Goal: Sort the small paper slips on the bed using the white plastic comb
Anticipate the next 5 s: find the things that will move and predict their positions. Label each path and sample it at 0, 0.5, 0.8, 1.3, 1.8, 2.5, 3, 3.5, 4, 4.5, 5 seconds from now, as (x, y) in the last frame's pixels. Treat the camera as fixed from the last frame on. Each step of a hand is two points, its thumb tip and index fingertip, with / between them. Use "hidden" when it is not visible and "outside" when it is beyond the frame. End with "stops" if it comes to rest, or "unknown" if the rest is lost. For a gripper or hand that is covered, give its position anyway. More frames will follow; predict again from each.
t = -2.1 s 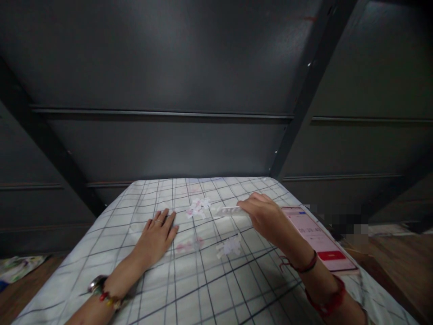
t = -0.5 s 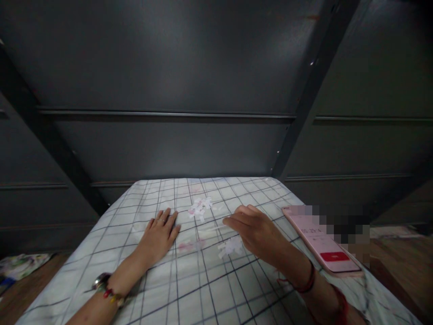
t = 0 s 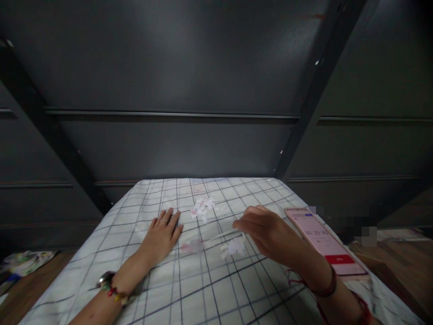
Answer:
white plastic comb: (222, 236) (229, 212) (223, 218) (229, 215) (230, 221) (224, 217) (231, 222) (234, 210) (229, 208) (226, 209) (223, 218)
small white paper slip: hidden hidden (208, 225) (216, 231) (216, 231) (216, 231) (225, 236) hidden hidden hidden hidden
right hand: (253, 224)/(239, 232) (248, 208)/(234, 211) (242, 213)/(231, 219) (246, 209)/(234, 215) (256, 212)/(241, 220) (247, 212)/(235, 219) (258, 212)/(244, 221) (256, 206)/(241, 209) (250, 207)/(236, 209) (245, 209)/(233, 214) (248, 215)/(232, 219)

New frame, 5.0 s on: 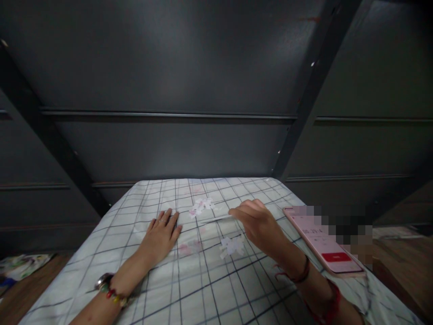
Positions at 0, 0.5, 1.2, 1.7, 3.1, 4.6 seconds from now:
white plastic comb: (221, 218) (229, 215) (232, 206) (233, 203) (224, 205) (257, 224)
left hand: (180, 227)/(178, 214) (180, 227)/(178, 214) (180, 226)/(177, 214) (180, 227)/(178, 214) (180, 227)/(177, 214) (201, 246)/(209, 226)
right hand: (246, 215)/(230, 219) (252, 213)/(237, 217) (254, 206)/(240, 205) (253, 202)/(239, 204) (241, 204)/(229, 207) (282, 237)/(278, 214)

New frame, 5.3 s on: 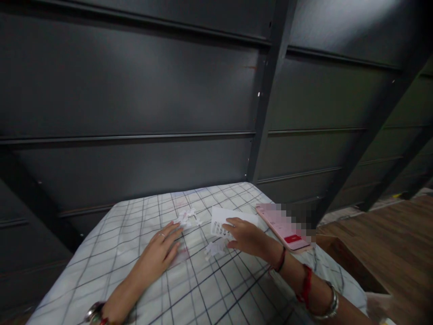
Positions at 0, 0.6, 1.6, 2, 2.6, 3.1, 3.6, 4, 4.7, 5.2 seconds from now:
white plastic comb: (231, 221) (231, 221) (206, 210) (209, 215) (218, 223) (208, 215) (208, 216) (209, 222) (205, 227) (203, 228)
small white paper slip: hidden hidden (194, 223) (197, 229) (206, 240) hidden hidden hidden hidden hidden
left hand: (178, 244)/(183, 230) (166, 238)/(165, 228) (162, 238)/(161, 230) (164, 238)/(163, 230) stops
right hand: (230, 243)/(225, 231) (231, 235)/(225, 237) (228, 203)/(214, 204) (227, 206)/(218, 210) (233, 206)/(227, 213) (225, 210)/(215, 212) (225, 211)/(216, 212) (223, 214)/(216, 216) (222, 218)/(214, 221) (221, 219)/(211, 223)

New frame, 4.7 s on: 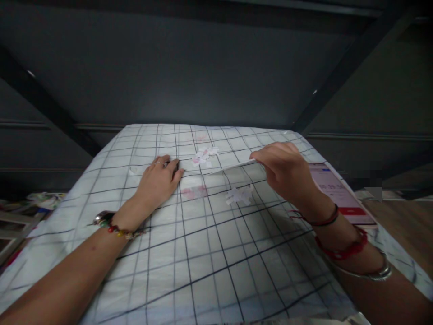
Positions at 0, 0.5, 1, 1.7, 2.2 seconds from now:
white plastic comb: (233, 167) (232, 167) (240, 155) (244, 169) (241, 160)
right hand: (266, 159)/(249, 162) (264, 161)/(246, 163) (267, 155)/(249, 155) (271, 153)/(257, 161) (270, 151)/(256, 153)

